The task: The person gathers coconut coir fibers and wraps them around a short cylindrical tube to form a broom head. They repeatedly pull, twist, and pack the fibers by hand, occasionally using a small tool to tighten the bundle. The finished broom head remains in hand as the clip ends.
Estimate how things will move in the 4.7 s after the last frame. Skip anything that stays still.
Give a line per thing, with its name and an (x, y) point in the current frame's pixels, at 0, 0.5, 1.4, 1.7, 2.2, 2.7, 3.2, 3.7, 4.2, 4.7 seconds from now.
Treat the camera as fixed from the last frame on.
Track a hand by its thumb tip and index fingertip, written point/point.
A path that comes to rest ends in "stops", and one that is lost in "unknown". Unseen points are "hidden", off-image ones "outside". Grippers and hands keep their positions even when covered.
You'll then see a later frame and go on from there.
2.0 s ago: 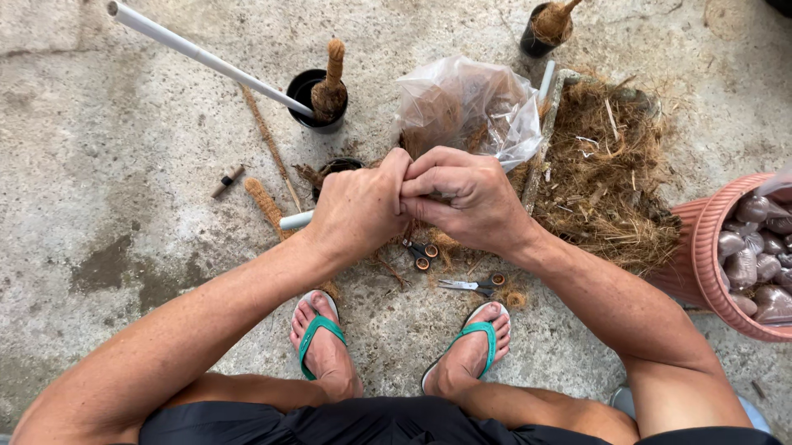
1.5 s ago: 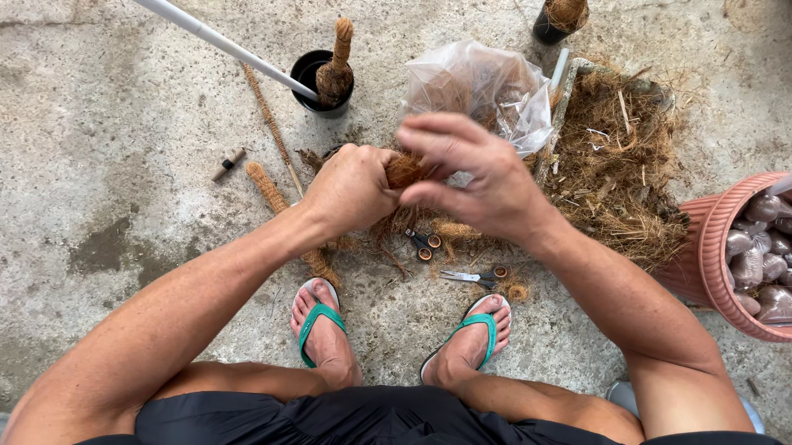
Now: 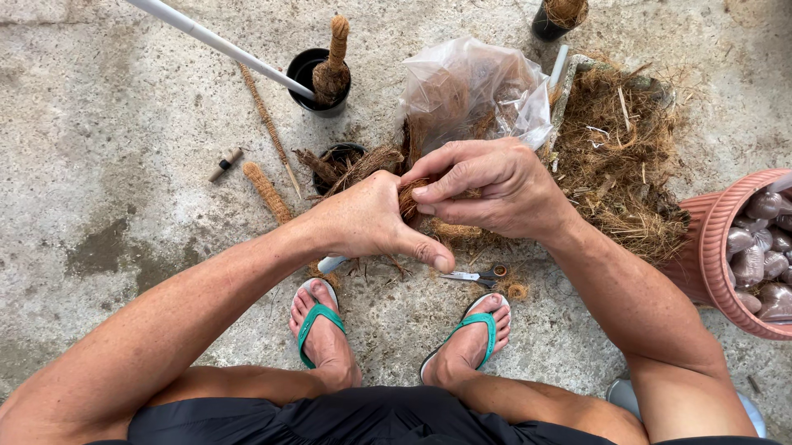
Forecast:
grey pipe wrapped in coconut coir: (410, 198) (413, 196) (406, 239) (403, 239) (397, 242) (380, 185) (205, 131) (173, 122) (169, 141) (146, 125)
left hand: (441, 266)/(403, 241) (429, 202)/(387, 238) (438, 268)/(422, 281) (440, 268)/(442, 273) (425, 273)/(407, 281) (391, 206)/(390, 197) (226, 62)/(239, 118) (201, 102)/(222, 132) (196, 126)/(219, 159) (173, 116)/(205, 135)
right hand: (431, 213)/(420, 196) (431, 218)/(422, 204) (445, 256)/(421, 236) (440, 258)/(412, 232) (442, 254)/(419, 241) (442, 215)/(431, 149) (548, 101)/(541, 96) (334, 250)/(337, 242) (199, 152)/(223, 173) (217, 176)/(218, 163)

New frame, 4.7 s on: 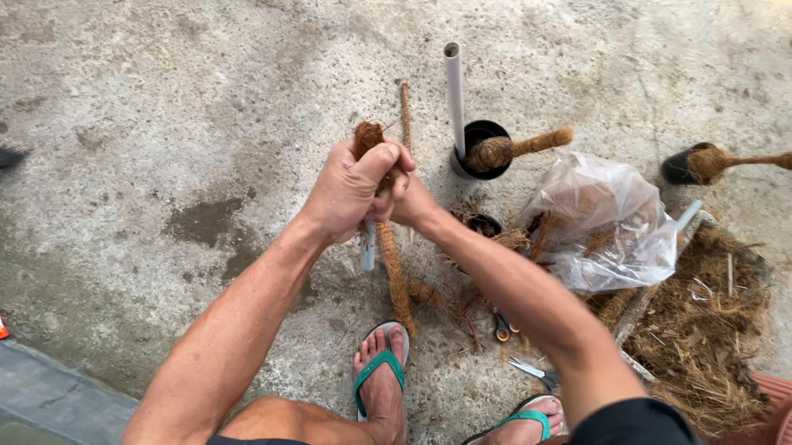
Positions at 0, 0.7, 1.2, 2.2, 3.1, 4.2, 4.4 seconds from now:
grey pipe wrapped in coconut coir: (368, 146) (509, 176) (607, 242) (612, 252) (596, 215) (600, 248) (615, 287)
cardboard spool of black thread: hidden (633, 233) (749, 320) (780, 331) (759, 295) (777, 330) (749, 359)
left hand: (393, 148)/(407, 170) (546, 192)/(558, 202) (631, 264)/(628, 294) (660, 278)/(622, 292) (642, 238)/(582, 258) (616, 282)/(596, 267) (618, 311)/(616, 280)
right hand: (354, 192)/(357, 181) (644, 228)/(627, 190) (780, 293)/(741, 248) outside/(758, 256) (733, 267)/(711, 236) (700, 280)/(689, 241) (665, 321)/(659, 286)

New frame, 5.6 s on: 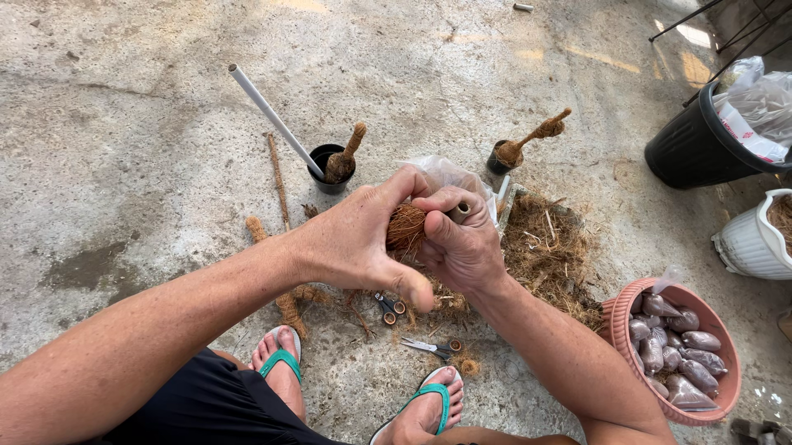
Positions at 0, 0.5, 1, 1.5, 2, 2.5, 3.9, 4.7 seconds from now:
grey pipe wrapped in coconut coir: (406, 227) (404, 210) (416, 234) (418, 258) (413, 246) (386, 187) (404, 199) (400, 202)
cardboard spool of black thread: (459, 213) (459, 208) (466, 223) (461, 223) (462, 224) (498, 195) (476, 208) (513, 184)
left hand: (422, 310)/(423, 204) (425, 205)/(437, 197) (446, 272)/(446, 184) (448, 290)/(472, 236) (451, 266)/(460, 219) (425, 189)/(408, 182) (431, 218)/(425, 231) (425, 218)/(429, 203)
right hand: (440, 220)/(428, 212) (436, 211)/(429, 208) (452, 232)/(435, 224) (452, 248)/(434, 236) (451, 234)/(430, 237) (461, 185)/(445, 161) (448, 215)/(461, 212) (480, 191)/(495, 189)

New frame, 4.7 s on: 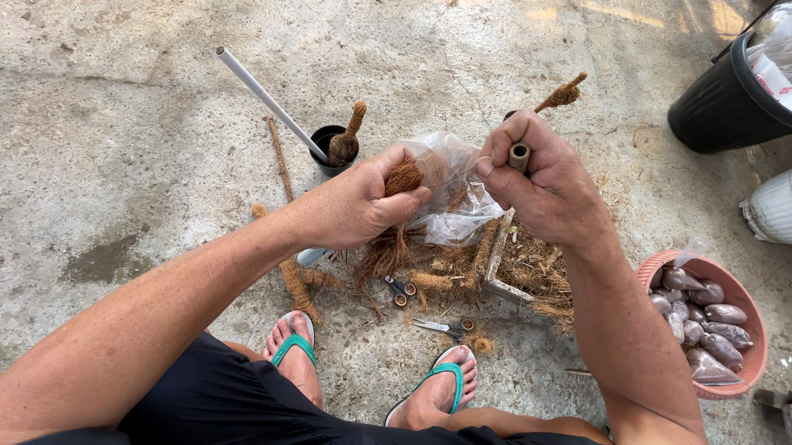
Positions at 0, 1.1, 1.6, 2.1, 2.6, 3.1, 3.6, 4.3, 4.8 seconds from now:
grey pipe wrapped in coconut coir: (400, 180) (401, 199) (410, 227) (406, 204) (416, 225) (411, 220) (418, 213) stops
cardboard spool of black thread: (519, 157) hidden (462, 219) (495, 207) (461, 203) (455, 209) (476, 223) (475, 230) (467, 227)
left hand: (426, 197)/(430, 181) (402, 216)/(380, 193) (401, 238)/(383, 216) (402, 219)/(382, 194) (423, 237)/(399, 209) (417, 235)/(398, 202) (427, 232)/(402, 196) (426, 232)/(403, 196) (430, 232)/(404, 206)
right hand: (483, 166)/(499, 164) (409, 296)/(398, 273) (441, 233)/(431, 227) (445, 208)/(447, 198) (431, 217)/(435, 202) (431, 213)/(426, 204) (440, 213)/(439, 203) (433, 227)/(440, 212) (421, 217)/(439, 212)

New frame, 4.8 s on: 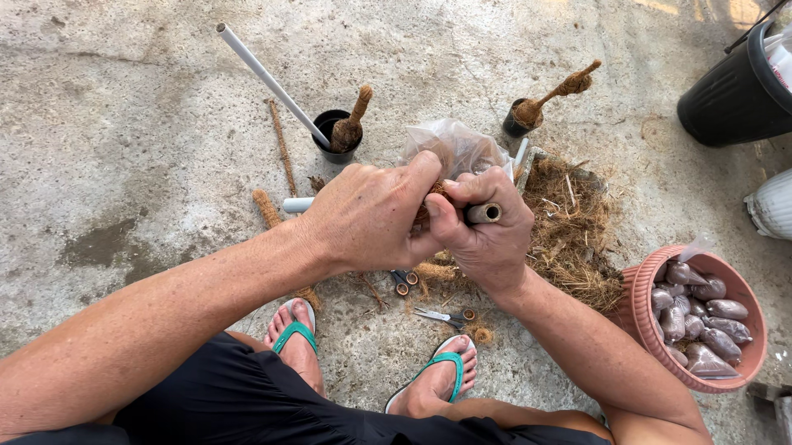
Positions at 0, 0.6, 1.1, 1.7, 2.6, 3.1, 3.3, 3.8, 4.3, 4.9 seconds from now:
grey pipe wrapped in coconut coir: (431, 198) (423, 213) (428, 203) (429, 207) (429, 208) (424, 215) (418, 195) (408, 176) (410, 185) (421, 213)
cardboard spool of black thread: (481, 214) (481, 215) (470, 222) (476, 228) (472, 229) (467, 235) (478, 227) (441, 245) (400, 270) (486, 239)
left hand: (443, 218)/(416, 190) (440, 235)/(424, 195) (421, 209)/(409, 195) (432, 238)/(412, 207) (431, 236)/(415, 203) (436, 236)/(414, 207) (433, 204)/(411, 192) (419, 187)/(400, 178) (395, 180)/(387, 176) (402, 208)/(397, 201)
right hand: (433, 202)/(453, 197) (430, 203)/(453, 209) (419, 213)/(446, 209) (419, 224)/(450, 201) (414, 232)/(451, 201) (409, 248)/(445, 209) (420, 248)/(445, 187) (429, 245)/(434, 229) (410, 269)/(406, 250) (440, 242)/(463, 233)

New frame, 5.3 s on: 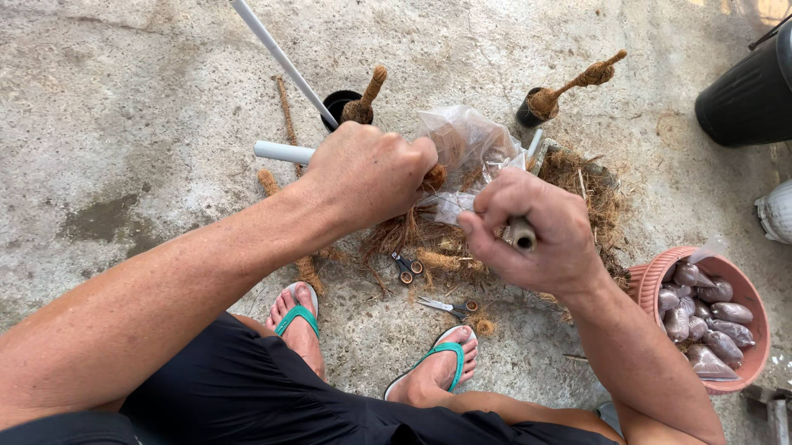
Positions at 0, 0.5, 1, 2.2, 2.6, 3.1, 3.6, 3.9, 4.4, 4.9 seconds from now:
grey pipe wrapped in coconut coir: (431, 177) (438, 187) (439, 199) (427, 159) (411, 149) (431, 207) (421, 161) (414, 139) (389, 123) (417, 194)
cardboard spool of black thread: (520, 232) (515, 222) (508, 214) (510, 223) (504, 205) (497, 184) (486, 173) (462, 205) (410, 255) (443, 243)
left hand: (408, 171)/(401, 167) (427, 194)/(413, 175) (433, 217)/(420, 189) (436, 187)/(421, 183) (407, 165)/(394, 163) (405, 206)/(399, 202) (431, 190)/(419, 190) (420, 167)/(404, 176) (396, 142)/(380, 144) (394, 189)/(390, 192)
right hand: (463, 217)/(488, 218) (455, 195)/(462, 174) (457, 211)/(477, 172) (474, 210)/(474, 188) (435, 264)/(424, 247) (448, 188)/(480, 185) (445, 189)/(473, 192) (429, 199)/(446, 207) (396, 235)/(425, 240) (418, 220)/(446, 221)

